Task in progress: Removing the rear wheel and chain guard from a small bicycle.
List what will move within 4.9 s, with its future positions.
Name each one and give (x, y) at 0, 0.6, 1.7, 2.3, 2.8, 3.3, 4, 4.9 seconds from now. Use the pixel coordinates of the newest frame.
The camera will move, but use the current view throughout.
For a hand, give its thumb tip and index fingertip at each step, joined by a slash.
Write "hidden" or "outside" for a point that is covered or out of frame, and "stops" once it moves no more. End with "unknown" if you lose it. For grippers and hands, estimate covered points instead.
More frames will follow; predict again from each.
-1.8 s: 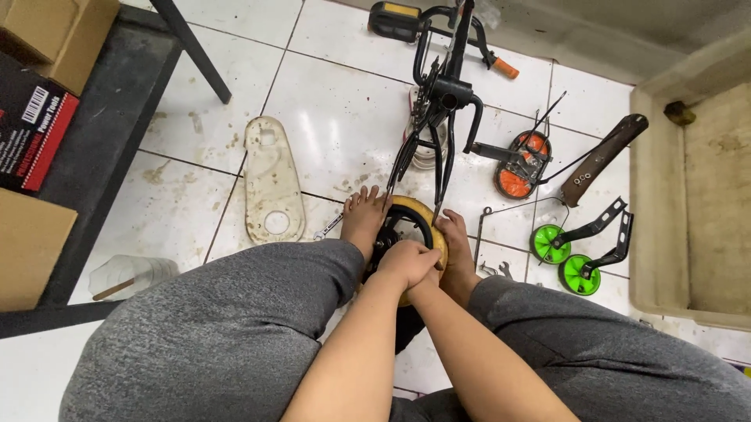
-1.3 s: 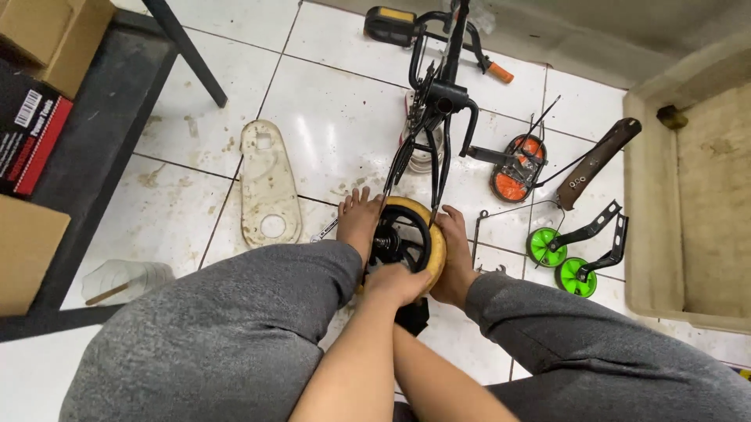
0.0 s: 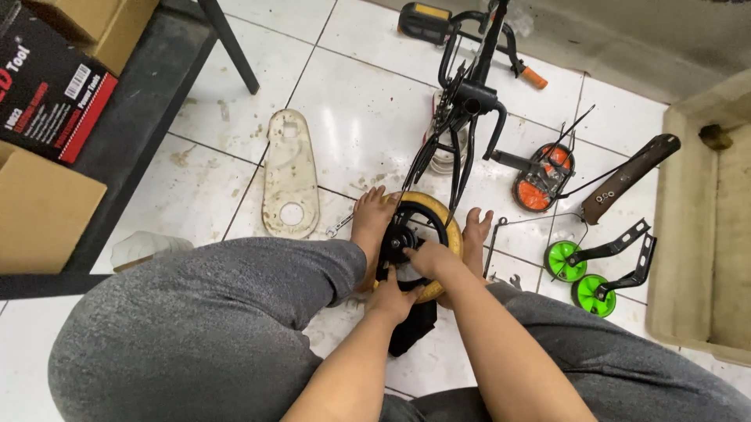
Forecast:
left hand: (420, 282)/(388, 264) (421, 284)/(385, 263) (385, 229)/(384, 238) (421, 223)/(406, 229) (414, 224)/(402, 226) (408, 231)/(399, 234) (410, 222)/(398, 220) (402, 217)/(391, 213)
right hand: (412, 253)/(410, 250) (408, 248)/(420, 261) (418, 262)/(424, 262) (436, 265)/(437, 274) (438, 268)/(444, 279) (435, 273)/(439, 278) (430, 269)/(430, 276) (426, 257)/(429, 269)

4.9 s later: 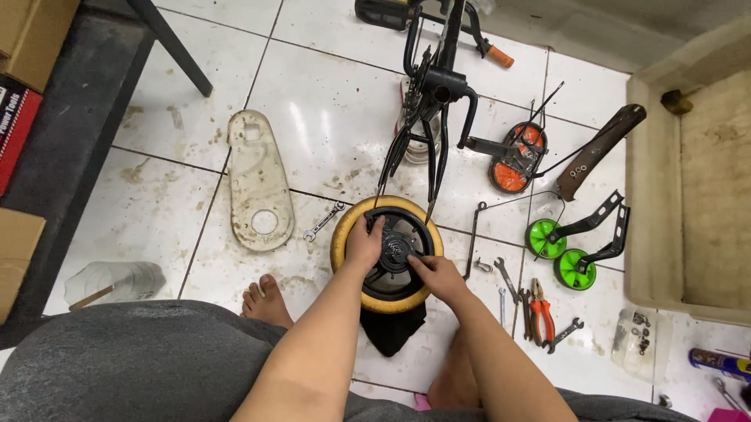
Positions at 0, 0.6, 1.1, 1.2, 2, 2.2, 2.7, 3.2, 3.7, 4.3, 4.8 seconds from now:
small bicycle wheel with yellow tire: (388, 253) (386, 257) (386, 265) (387, 264) (390, 264) (388, 261) (388, 264) (389, 266) (390, 266) (378, 251) (366, 244)
left hand: (380, 219)/(368, 215) (386, 220)/(373, 220) (385, 227)/(334, 228) (383, 226)/(334, 228) (386, 228)/(341, 223) (385, 228)/(340, 222) (385, 226)/(339, 225) (377, 236)/(344, 235) (369, 246)/(350, 237) (368, 225)/(348, 222) (356, 216)/(332, 215)
right hand: (409, 257)/(413, 268) (406, 256)/(410, 270) (408, 251)/(409, 270) (407, 251)/(410, 269) (413, 255)/(417, 278) (423, 255)/(424, 272) (408, 253)/(414, 271) (410, 259)/(425, 268) (409, 253)/(421, 263) (402, 228)/(415, 243) (386, 234)/(397, 240)

